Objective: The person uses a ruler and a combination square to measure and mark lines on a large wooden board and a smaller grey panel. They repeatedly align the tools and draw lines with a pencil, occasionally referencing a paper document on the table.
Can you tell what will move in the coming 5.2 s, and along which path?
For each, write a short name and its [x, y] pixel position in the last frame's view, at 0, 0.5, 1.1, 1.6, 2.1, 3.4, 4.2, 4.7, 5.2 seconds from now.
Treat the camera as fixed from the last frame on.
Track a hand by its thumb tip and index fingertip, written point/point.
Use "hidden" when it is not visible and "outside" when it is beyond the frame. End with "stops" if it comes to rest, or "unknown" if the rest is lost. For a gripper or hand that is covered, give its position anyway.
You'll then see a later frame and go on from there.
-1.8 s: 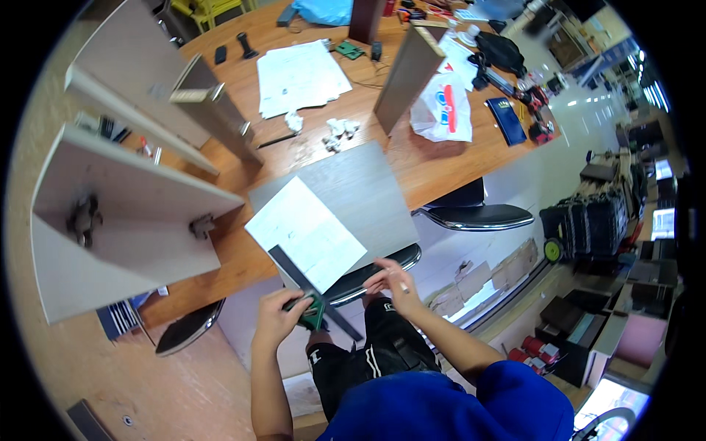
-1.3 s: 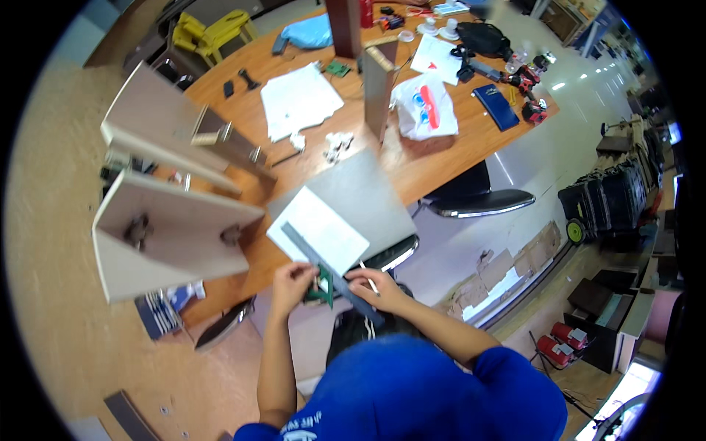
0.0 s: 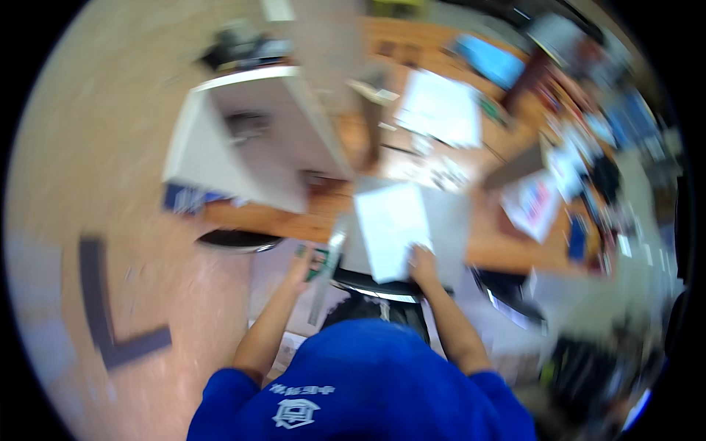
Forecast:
combination square with green head and steel ruler: [324, 265] [306, 306] [290, 344] [283, 352] [248, 339] [255, 346] [174, 303] [177, 297] [174, 278]
white pen: hidden [425, 246] [292, 284] [246, 277] [210, 262] [214, 302] [204, 304] [208, 298] [195, 278]
white paper sheet with sketch: [393, 230] [398, 244] [388, 233] stops
left hand: [311, 244]/[318, 254] [325, 354]/[338, 358] [274, 344]/[287, 338] [285, 352]/[286, 346] [242, 336]/[248, 333] [250, 351]/[256, 351] [163, 309]/[167, 307] [178, 312]/[179, 307] [178, 285]/[172, 285]
right hand: [413, 257]/[413, 247] [419, 245]/[418, 240] [280, 285]/[290, 295] [240, 279]/[240, 278] [205, 264]/[211, 266] [208, 299]/[215, 306] [199, 312]/[201, 313] [200, 301]/[201, 306] [192, 286]/[189, 281]

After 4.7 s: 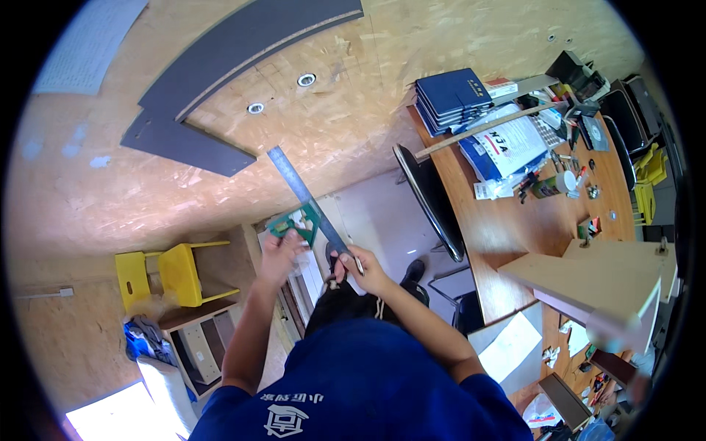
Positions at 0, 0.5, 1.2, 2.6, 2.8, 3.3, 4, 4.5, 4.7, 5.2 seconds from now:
combination square with green head and steel ruler: [308, 214] [308, 171] [268, 117] [282, 114] [271, 139] [255, 140] [258, 104] [238, 97] stops
white pen: [356, 261] [342, 205] [352, 199] [363, 207] [339, 174] [332, 136] [314, 91] [299, 89] [299, 79] [299, 83]
left hand: [292, 231]/[298, 225] [309, 186]/[300, 179] [278, 129]/[272, 126] [290, 127]/[283, 126] [286, 146]/[285, 141] [264, 143]/[264, 137] [245, 127]/[257, 118] [238, 121]/[235, 113] [235, 118]/[235, 110] [238, 123]/[240, 116]
right hand: [342, 255]/[333, 256] [325, 205]/[326, 195] [341, 198]/[339, 195] [351, 206]/[351, 201] [332, 170]/[334, 159] [320, 123]/[332, 110] [307, 75]/[305, 79] [286, 70]/[285, 71] [279, 65]/[287, 68] [278, 70]/[285, 75]

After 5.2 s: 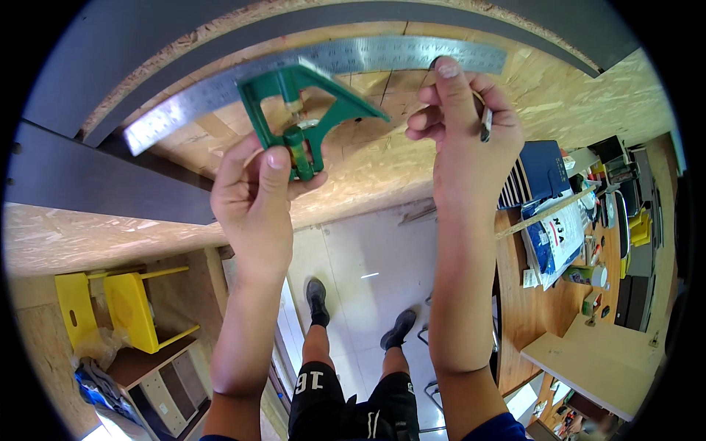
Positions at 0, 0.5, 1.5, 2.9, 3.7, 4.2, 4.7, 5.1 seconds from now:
combination square with green head and steel ruler: [289, 83] [292, 89] [289, 84] [305, 88] [301, 88] [297, 83] stops
left hand: [272, 153]/[273, 128] [273, 157]/[276, 133] [268, 156]/[271, 134] [267, 124]/[302, 125] [268, 125]/[299, 126] [263, 125]/[289, 111] [258, 124]/[289, 112] [261, 124]/[293, 123]
right hand: [447, 61]/[437, 77] [442, 64]/[433, 85] [438, 61]/[435, 82] [452, 67]/[452, 89] stops

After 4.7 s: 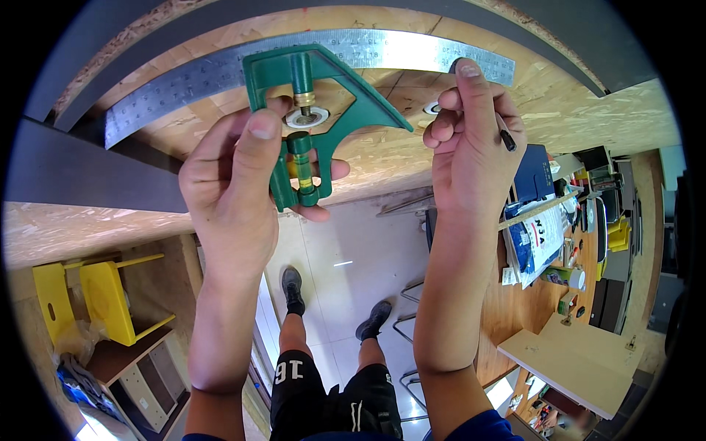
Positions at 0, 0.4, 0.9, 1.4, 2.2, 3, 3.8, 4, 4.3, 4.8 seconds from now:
combination square with green head and steel ruler: [301, 66] [302, 65] [313, 70] [296, 67] [294, 74] [287, 73] [297, 68] [288, 71] stops
left hand: [257, 108]/[288, 98] [261, 109]/[292, 109] [270, 112]/[303, 109] [253, 113]/[287, 116] [246, 121]/[283, 128] [239, 122]/[269, 128] [222, 124]/[268, 132] [232, 123]/[263, 131] [244, 118]/[280, 129] [236, 115]/[273, 123]
right hand: [471, 66]/[460, 84] [472, 65]/[464, 88] [471, 69]/[468, 91] [462, 61]/[463, 87] [469, 65]/[459, 93] [461, 64]/[456, 89] [463, 62]/[454, 92] [458, 61]/[454, 89] [459, 62]/[463, 92] [464, 64]/[456, 90]

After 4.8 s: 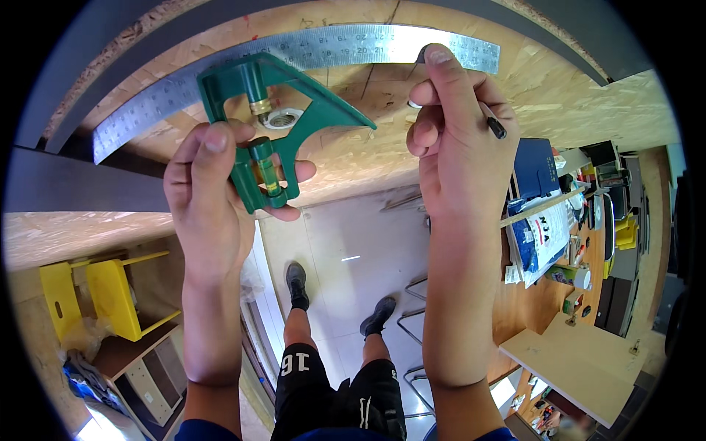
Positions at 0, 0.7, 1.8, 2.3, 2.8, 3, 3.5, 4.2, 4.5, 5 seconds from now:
combination square with green head and steel ruler: [254, 75] [262, 81] [263, 75] [258, 73] [257, 72] [254, 74] [280, 78] [317, 196] [297, 175] [289, 148]
white pen: [491, 119] [488, 116] [534, 109] [530, 110] [532, 108] [528, 106] [534, 110] [388, 263] [363, 255] [355, 225]
left hand: [206, 126]/[248, 128] [218, 123]/[259, 131] [213, 122]/[260, 130] [215, 125]/[258, 129] [213, 122]/[256, 120] [214, 121]/[255, 118] [235, 122]/[273, 120] [289, 215]/[280, 192] [269, 187]/[264, 174] [264, 161]/[255, 142]
right hand: [440, 53]/[435, 82] [439, 52]/[438, 85] [453, 73]/[498, 55] [451, 71]/[495, 48] [452, 68]/[495, 46] [450, 67]/[494, 44] [454, 71]/[500, 54] [358, 261]/[359, 259] [336, 247]/[330, 249] [328, 214]/[323, 216]

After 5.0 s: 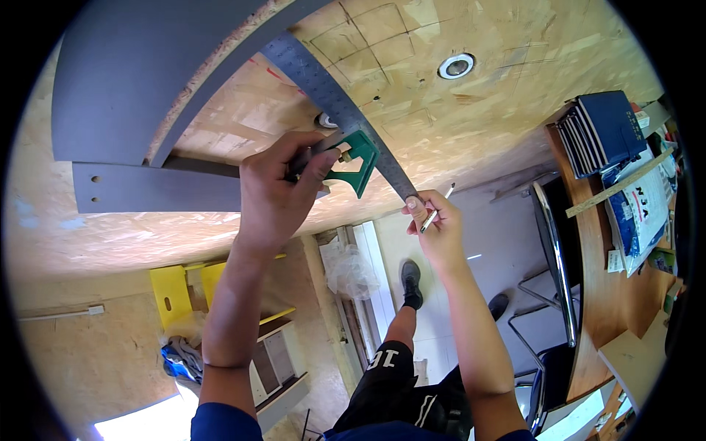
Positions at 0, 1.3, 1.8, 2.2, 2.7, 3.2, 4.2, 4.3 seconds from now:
combination square with green head and steel ruler: [356, 143] [348, 124] [347, 119] [339, 122] [404, 345] outside [548, 427] [549, 425]
white pen: [437, 208] [428, 185] [429, 180] [426, 179] [471, 309] outside [563, 417] [560, 421]
white paper sheet with sketch: hidden hidden hidden hidden [582, 404] [582, 404] [577, 416] [575, 420]
left hand: [328, 156]/[320, 142] [326, 138]/[283, 161] [329, 134]/[291, 164] [323, 132]/[285, 167] [397, 356]/[375, 360] outside [536, 438]/[539, 427] [536, 436]/[539, 426]
right hand: [408, 199]/[407, 203] [398, 166]/[407, 168] [398, 160]/[407, 166] [394, 160]/[404, 163] [444, 314]/[455, 307] outside [557, 419]/[559, 417] [555, 423]/[557, 421]

